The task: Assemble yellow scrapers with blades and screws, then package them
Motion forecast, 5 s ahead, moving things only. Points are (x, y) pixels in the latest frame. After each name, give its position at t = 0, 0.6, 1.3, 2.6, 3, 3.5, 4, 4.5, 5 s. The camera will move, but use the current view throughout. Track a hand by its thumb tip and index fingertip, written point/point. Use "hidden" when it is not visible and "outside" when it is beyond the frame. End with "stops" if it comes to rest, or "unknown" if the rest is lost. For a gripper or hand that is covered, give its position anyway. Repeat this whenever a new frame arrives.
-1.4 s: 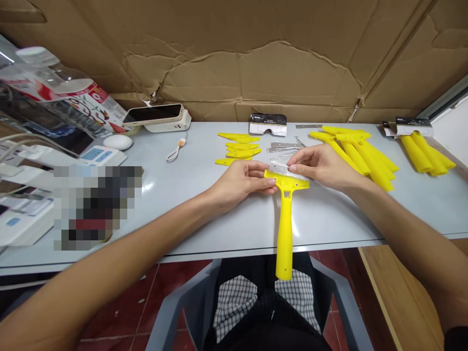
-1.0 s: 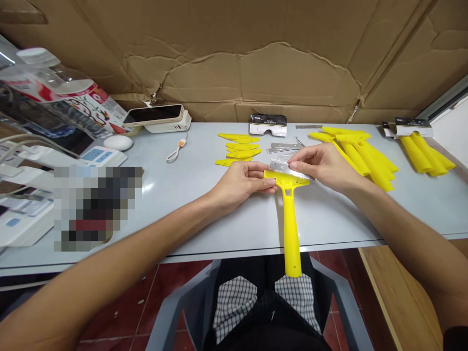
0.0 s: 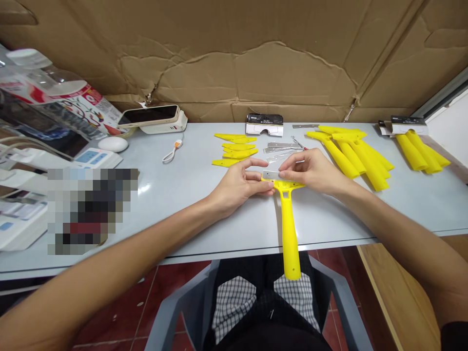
yellow scraper handle: (288, 222) (286, 215) (285, 206) (285, 208) (281, 207) (283, 204) stops
metal scraper blade: (280, 176) (276, 171) (275, 163) stops
left hand: (275, 182)/(268, 166) (265, 172)/(256, 161) (260, 165)/(263, 170) (259, 168)/(263, 170) (259, 165)/(261, 172) (252, 163)/(254, 166) (234, 154)/(239, 153) (236, 159)/(239, 162) (225, 149)/(234, 131)
right hand: (275, 178)/(281, 176) (280, 169)/(279, 166) (288, 166)/(290, 153) (286, 165)/(285, 157) stops

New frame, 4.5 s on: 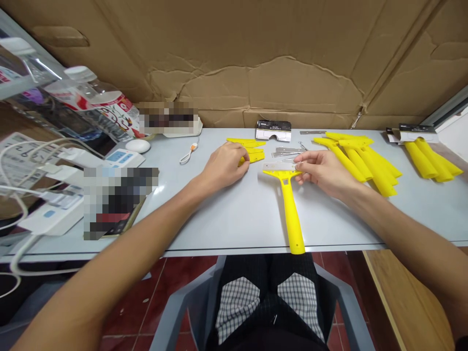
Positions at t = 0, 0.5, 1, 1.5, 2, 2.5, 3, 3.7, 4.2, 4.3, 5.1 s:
yellow plastic clamp plate: (250, 157) (248, 153) (248, 143) (254, 148) (265, 145) (284, 169) (283, 169) (283, 170) (282, 165) (282, 166) (283, 169)
left hand: (246, 162)/(248, 165) (237, 153)/(245, 136) (246, 139)/(244, 142) (244, 138)/(244, 139) (256, 141)/(248, 146) (273, 164)/(264, 169) (272, 162)/(265, 168) (273, 164)/(267, 164) (268, 160)/(263, 159) (269, 161)/(264, 162) (272, 167)/(266, 170)

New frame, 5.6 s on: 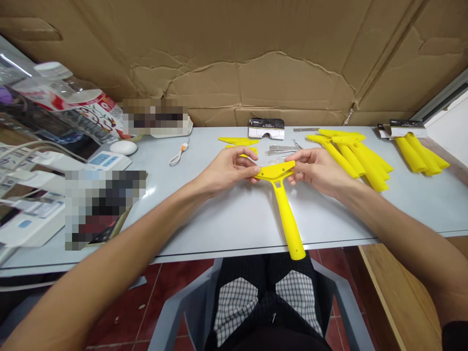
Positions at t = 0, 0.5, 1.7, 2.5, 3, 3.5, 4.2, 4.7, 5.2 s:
yellow scraper handle: (286, 212) (283, 211) (286, 206) (282, 204) (279, 206) (279, 205) (280, 206) (281, 205) (289, 195)
metal scraper blade: hidden hidden (276, 161) (274, 161) (273, 163) (273, 163) (274, 163) (274, 163) (275, 150)
yellow plastic clamp plate: (276, 171) (275, 169) (276, 170) (274, 170) (273, 171) (273, 170) (274, 172) (274, 171) (276, 159)
small metal screw: hidden hidden hidden hidden hidden hidden hidden (306, 167) (305, 152)
left hand: (266, 172)/(256, 163) (262, 171)/(251, 157) (265, 168)/(264, 175) (260, 169)/(261, 176) (259, 170)/(259, 177) (257, 169)/(260, 176) (257, 169)/(261, 177) (259, 170)/(260, 176) (260, 161)/(262, 168)
right hand: (284, 167)/(286, 163) (288, 151)/(285, 159) (285, 166)/(287, 159) (290, 155)/(293, 152) (317, 164)/(311, 166) (315, 168)/(312, 172) (314, 169)/(310, 173) (314, 168)/(310, 173) (306, 150)/(309, 154)

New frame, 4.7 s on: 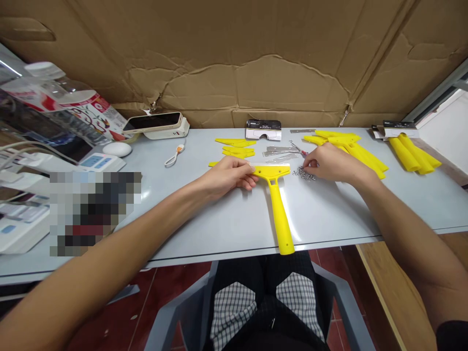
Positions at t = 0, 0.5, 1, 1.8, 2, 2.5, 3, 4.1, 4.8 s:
yellow scraper handle: (279, 206) (287, 195) (299, 201) (304, 206) (303, 205) (303, 206) (303, 209) (303, 209) (297, 205)
metal scraper blade: (271, 163) (272, 150) (272, 159) (270, 164) (268, 164) (269, 163) (267, 165) (268, 166) (277, 160)
yellow plastic clamp plate: (271, 172) (273, 159) (275, 166) (279, 169) (276, 171) (274, 171) (273, 174) (272, 174) (278, 169)
small metal screw: (303, 168) (302, 152) (278, 166) (274, 168) (272, 169) hidden hidden hidden (269, 171)
left hand: (257, 171)/(257, 177) (257, 161)/(259, 169) (265, 166)/(266, 176) (267, 171)/(269, 183) (267, 170)/(269, 181) (267, 170)/(269, 181) (268, 171)/(270, 183) (269, 172)/(270, 183) (265, 169)/(267, 181)
right hand: (311, 168)/(308, 173) (303, 150)/(306, 154) (282, 165)/(281, 169) (277, 167)/(275, 168) (285, 166)/(273, 172) (286, 170)/(271, 174) (287, 173)/(271, 176) (285, 175)/(271, 178) (282, 165)/(278, 157)

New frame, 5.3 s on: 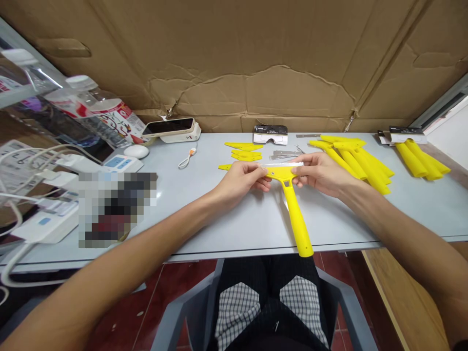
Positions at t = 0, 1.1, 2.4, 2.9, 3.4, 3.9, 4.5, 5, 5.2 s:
yellow scraper handle: (293, 208) (273, 200) (261, 188) (260, 186) (255, 192) (253, 190) (252, 193) stops
metal scraper blade: (282, 165) (280, 161) (282, 158) (282, 158) (283, 160) (281, 152) (281, 153) (281, 156) (279, 158)
yellow plastic clamp plate: (282, 174) (280, 169) (278, 165) (278, 166) (280, 168) (277, 159) (278, 161) (279, 165) (277, 166)
left hand: (269, 170)/(273, 177) (275, 172)/(273, 163) (274, 182)/(274, 160) (275, 180)/(273, 162) (278, 182)/(274, 165) (280, 173)/(266, 177) (276, 174)/(267, 182) (276, 178)/(271, 186) (273, 179)/(264, 191)
right hand: (289, 174)/(289, 168) (285, 170)/(284, 160) (283, 172)/(286, 157) (282, 172)/(286, 158) (284, 158)/(288, 157) (305, 149)/(311, 142) (293, 157)/(291, 156) (288, 166)/(282, 161) (287, 169)/(280, 162)

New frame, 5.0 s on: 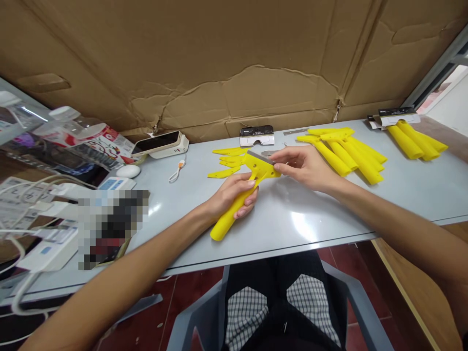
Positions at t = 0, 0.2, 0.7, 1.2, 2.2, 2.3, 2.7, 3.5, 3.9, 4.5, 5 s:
metal scraper blade: (263, 158) (261, 159) (261, 158) (257, 156) stops
yellow plastic clamp plate: (262, 167) (261, 168) (259, 167) (256, 164) stops
small metal screw: hidden hidden hidden hidden hidden hidden hidden (290, 156) (273, 167) (270, 171) (270, 172)
left hand: (259, 181)/(257, 188) (257, 182)/(251, 195) (264, 181)/(244, 201) (263, 181)/(241, 199) (263, 183)/(241, 199) (263, 183)/(240, 198) (262, 180)/(241, 196) (263, 183)/(243, 195) (265, 184)/(246, 190) (268, 189)/(249, 191) (269, 189)/(249, 191)
right hand: (271, 167)/(266, 162) (271, 169)/(265, 164) (270, 166)/(265, 161) (278, 164)/(277, 159) (280, 158)/(281, 159) (290, 161)/(289, 161) (300, 168)/(297, 172) (291, 160)/(291, 164) (275, 166)/(276, 171) (273, 172)/(274, 174) (272, 173)/(274, 172)

